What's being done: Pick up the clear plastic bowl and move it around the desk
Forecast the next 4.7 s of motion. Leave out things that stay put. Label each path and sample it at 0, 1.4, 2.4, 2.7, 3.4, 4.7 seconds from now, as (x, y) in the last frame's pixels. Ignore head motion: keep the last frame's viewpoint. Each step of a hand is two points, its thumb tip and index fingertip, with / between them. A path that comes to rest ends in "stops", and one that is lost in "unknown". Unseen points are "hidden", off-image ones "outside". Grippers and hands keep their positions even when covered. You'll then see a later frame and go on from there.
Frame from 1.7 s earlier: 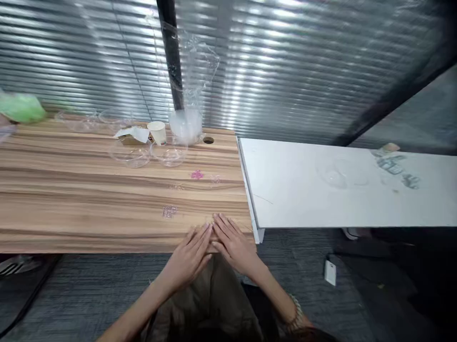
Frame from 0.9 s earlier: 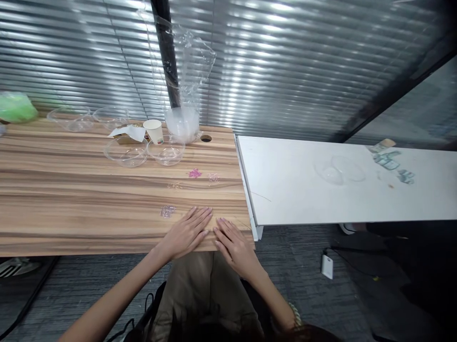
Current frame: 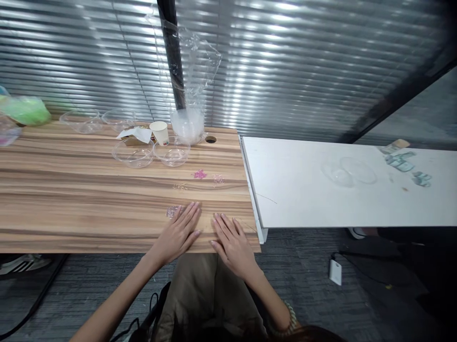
clear plastic bowl: (134, 151) (134, 151) (134, 151) (127, 157) hidden (151, 293)
left hand: (200, 232)/(204, 210) (187, 230)/(188, 208) (148, 173)/(147, 161) (142, 165)/(146, 160) unknown
right hand: (213, 242)/(211, 220) (187, 212)/(180, 193) (188, 205)/(182, 188) (188, 207)/(180, 191) (183, 221)/(172, 209) (158, 239)/(150, 227)

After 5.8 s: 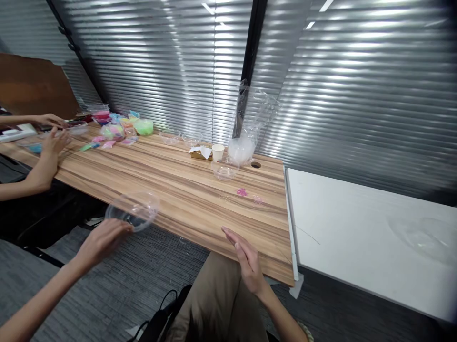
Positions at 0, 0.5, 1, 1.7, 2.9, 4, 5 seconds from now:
clear plastic bowl: (134, 211) (121, 158) (121, 158) (121, 158) (121, 158) hidden hidden
clear plastic bowl: (225, 170) (225, 170) (225, 170) (203, 269) (199, 267) (146, 198) (117, 144)
left hand: (126, 233)/(131, 231) (151, 168)/(142, 158) (220, 178)/(220, 173) (175, 289)/(176, 292) (181, 286)/(180, 291) (134, 213)/(135, 213) (165, 150)/(161, 142)
right hand: (236, 248)/(225, 233) (257, 267)/(248, 249) (271, 287)/(264, 269) (229, 224)/(234, 208) (209, 219)/(203, 222) (253, 236)/(239, 232) (245, 243)/(238, 235)

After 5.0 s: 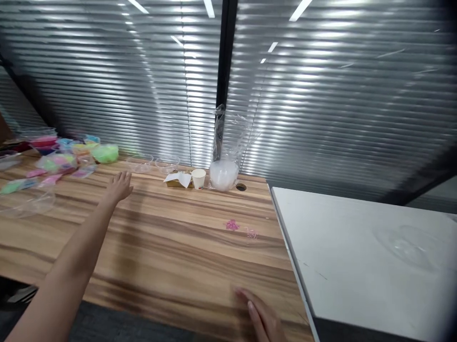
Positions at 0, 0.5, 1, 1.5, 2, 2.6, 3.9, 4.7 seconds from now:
clear plastic bowl: (140, 164) (138, 164) (151, 244) (192, 276) (207, 261) outside outside (63, 202)
left hand: (133, 184)/(128, 175) (142, 169)/(142, 171) (135, 276)/(146, 266) (182, 297)/(176, 265) (196, 283)/(192, 265) outside outside (90, 220)/(61, 215)

